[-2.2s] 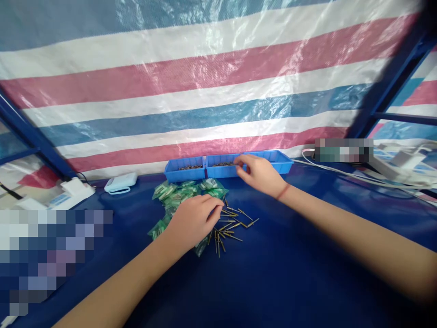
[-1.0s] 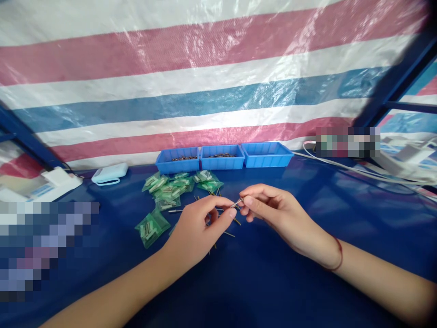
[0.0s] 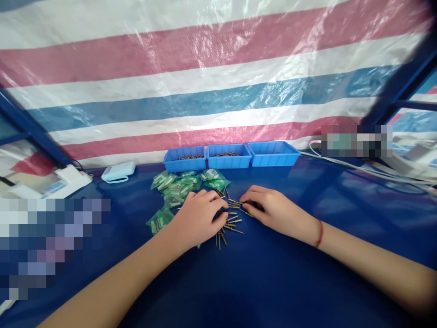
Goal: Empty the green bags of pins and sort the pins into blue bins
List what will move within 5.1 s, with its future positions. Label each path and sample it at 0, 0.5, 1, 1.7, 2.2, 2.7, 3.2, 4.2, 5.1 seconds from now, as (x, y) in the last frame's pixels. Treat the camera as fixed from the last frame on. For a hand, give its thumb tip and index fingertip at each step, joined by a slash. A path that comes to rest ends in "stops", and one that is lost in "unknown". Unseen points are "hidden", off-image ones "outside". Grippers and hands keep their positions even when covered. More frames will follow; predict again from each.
thin brass pin: (240, 207) (246, 200) (246, 201) hidden hidden hidden hidden hidden hidden
thin brass pin: hidden hidden hidden (230, 216) (228, 212) (232, 201) (239, 156) hidden hidden
thin brass pin: hidden hidden hidden hidden hidden hidden (243, 219) (241, 206) (244, 155)
left hand: (227, 212)/(229, 210) (242, 212)/(244, 210) (236, 205)/(240, 204) (224, 210)/(221, 212) (224, 210)/(223, 211) (225, 199)/(228, 204) (223, 201)/(227, 197) (241, 216)/(241, 209) (223, 198)/(229, 194)
right hand: (246, 205)/(240, 208) (250, 197)/(248, 198) (252, 200)/(250, 200) (234, 209)/(233, 209) (232, 211)/(232, 214) (236, 200)/(236, 206) (246, 161)/(240, 161) (249, 209)/(244, 214) (254, 160)/(245, 157)

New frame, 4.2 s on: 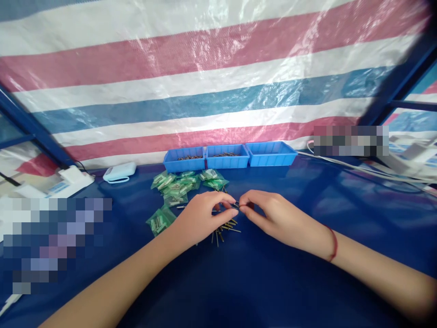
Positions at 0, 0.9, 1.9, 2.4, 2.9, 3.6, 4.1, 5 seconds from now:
thin brass pin: (237, 204) (238, 154) hidden hidden hidden hidden hidden hidden
thin brass pin: hidden hidden hidden hidden hidden hidden (239, 207) (232, 199)
left hand: (236, 213)/(237, 207) (220, 196)/(225, 192) (231, 207)/(232, 199) (230, 199)/(232, 201) (223, 194)/(226, 196) (229, 200)/(231, 202) (221, 198)/(226, 196) (231, 202)/(233, 204)
right hand: (244, 207)/(240, 212) (248, 160)/(241, 156) (240, 188)/(238, 190) (239, 189)/(239, 193) (239, 198)/(233, 188) (239, 202)/(234, 196) (240, 155)/(235, 147) (236, 199)/(236, 210)

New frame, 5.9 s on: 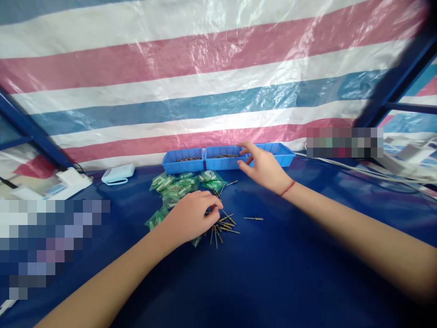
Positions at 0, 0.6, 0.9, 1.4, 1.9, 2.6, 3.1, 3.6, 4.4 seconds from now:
thin brass pin: (254, 219) (254, 219) (254, 219) (254, 219) (254, 219) (237, 227) (237, 208) (240, 198) (225, 172)
thin brass pin: (227, 216) (233, 211) (238, 207) (234, 201) (238, 168) hidden hidden hidden hidden
left hand: (217, 208)/(223, 210) (225, 210)/(226, 215) (228, 206)/(229, 210) (227, 202)/(229, 201) (223, 202)/(226, 193) (224, 211)/(228, 214) (231, 215)/(237, 214) (235, 209)/(237, 206) (222, 178)/(222, 184)
right hand: (241, 162)/(237, 149) (241, 212)/(235, 213) (242, 213)/(235, 213) (240, 203)/(234, 206) (249, 171)/(244, 173) (244, 227)/(238, 233) (242, 207)/(234, 202) (249, 193)/(244, 198) (257, 208)/(259, 201)

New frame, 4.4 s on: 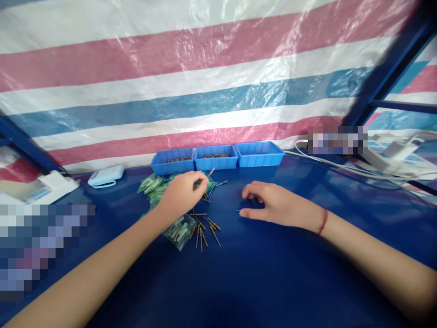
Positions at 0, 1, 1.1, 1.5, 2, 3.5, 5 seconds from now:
thin brass pin: (238, 210) (224, 211) (222, 207) (233, 149) hidden hidden hidden
thin brass pin: hidden hidden hidden hidden hidden (214, 228) (219, 207)
left hand: (207, 179)/(208, 185) (218, 213)/(222, 215) (215, 210)/(219, 210) (207, 210)/(212, 207) (206, 215)/(212, 216) (209, 227)/(212, 226) (211, 211)/(215, 210)
right hand: (241, 209)/(244, 202) (226, 209)/(225, 215) (225, 210)/(225, 213) (233, 153)/(232, 152) (224, 187)/(219, 183) (225, 195)/(219, 187) (220, 211)/(216, 207)

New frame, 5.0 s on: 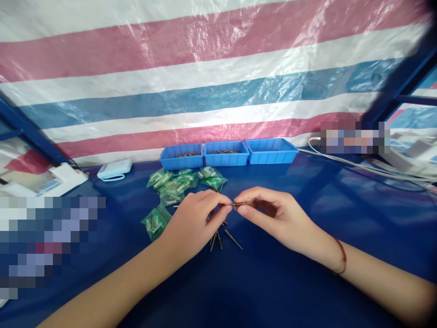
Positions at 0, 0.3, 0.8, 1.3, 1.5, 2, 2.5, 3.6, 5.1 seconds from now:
thin brass pin: (238, 204) (247, 159) hidden hidden hidden hidden hidden hidden hidden
thin brass pin: hidden hidden hidden (226, 219) (229, 203) (236, 203) (238, 200) hidden hidden
thin brass pin: hidden hidden hidden hidden hidden (253, 241) (253, 241) (263, 283) (245, 197)
left hand: (228, 208)/(231, 207) (220, 216)/(223, 213) (221, 221)/(221, 226) (224, 221)/(226, 220) (226, 212)/(230, 208) (228, 206)/(232, 204) (225, 203)/(229, 202) (205, 210)/(214, 213) (226, 209)/(231, 206)
right hand: (240, 208)/(235, 204) (251, 164)/(243, 161) (238, 187)/(233, 173) (233, 216)/(231, 221) (239, 203)/(237, 211) (241, 201)/(242, 214) (240, 207)/(237, 200) (253, 304)/(270, 283) (248, 194)/(246, 192)

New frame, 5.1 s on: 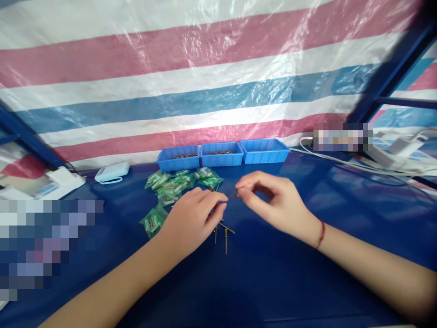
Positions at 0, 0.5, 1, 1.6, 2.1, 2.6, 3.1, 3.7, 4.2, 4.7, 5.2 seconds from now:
thin brass pin: hidden (213, 215) (227, 200) (228, 199) (227, 188) hidden hidden hidden hidden hidden hidden
thin brass pin: hidden hidden hidden hidden hidden hidden (226, 186) (226, 187) (229, 186) (233, 179) hidden
left hand: (222, 205)/(226, 203) (208, 205)/(211, 208) (218, 202)/(221, 203) (222, 203)/(225, 199) (219, 188)/(220, 186) (217, 148)/(219, 143) (225, 191)/(228, 185) (221, 189)/(223, 192) (222, 190)/(225, 191) (224, 191)/(227, 183) (212, 188)/(221, 184)
right hand: (241, 190)/(239, 188) (231, 161)/(227, 153) (232, 203)/(228, 202) (234, 201)/(231, 200) (233, 196)/(229, 193) (230, 236)/(229, 219) (226, 190)/(231, 197) (229, 180)/(233, 193) (230, 188)/(228, 186) (236, 180)/(231, 181) (227, 174)/(227, 177)

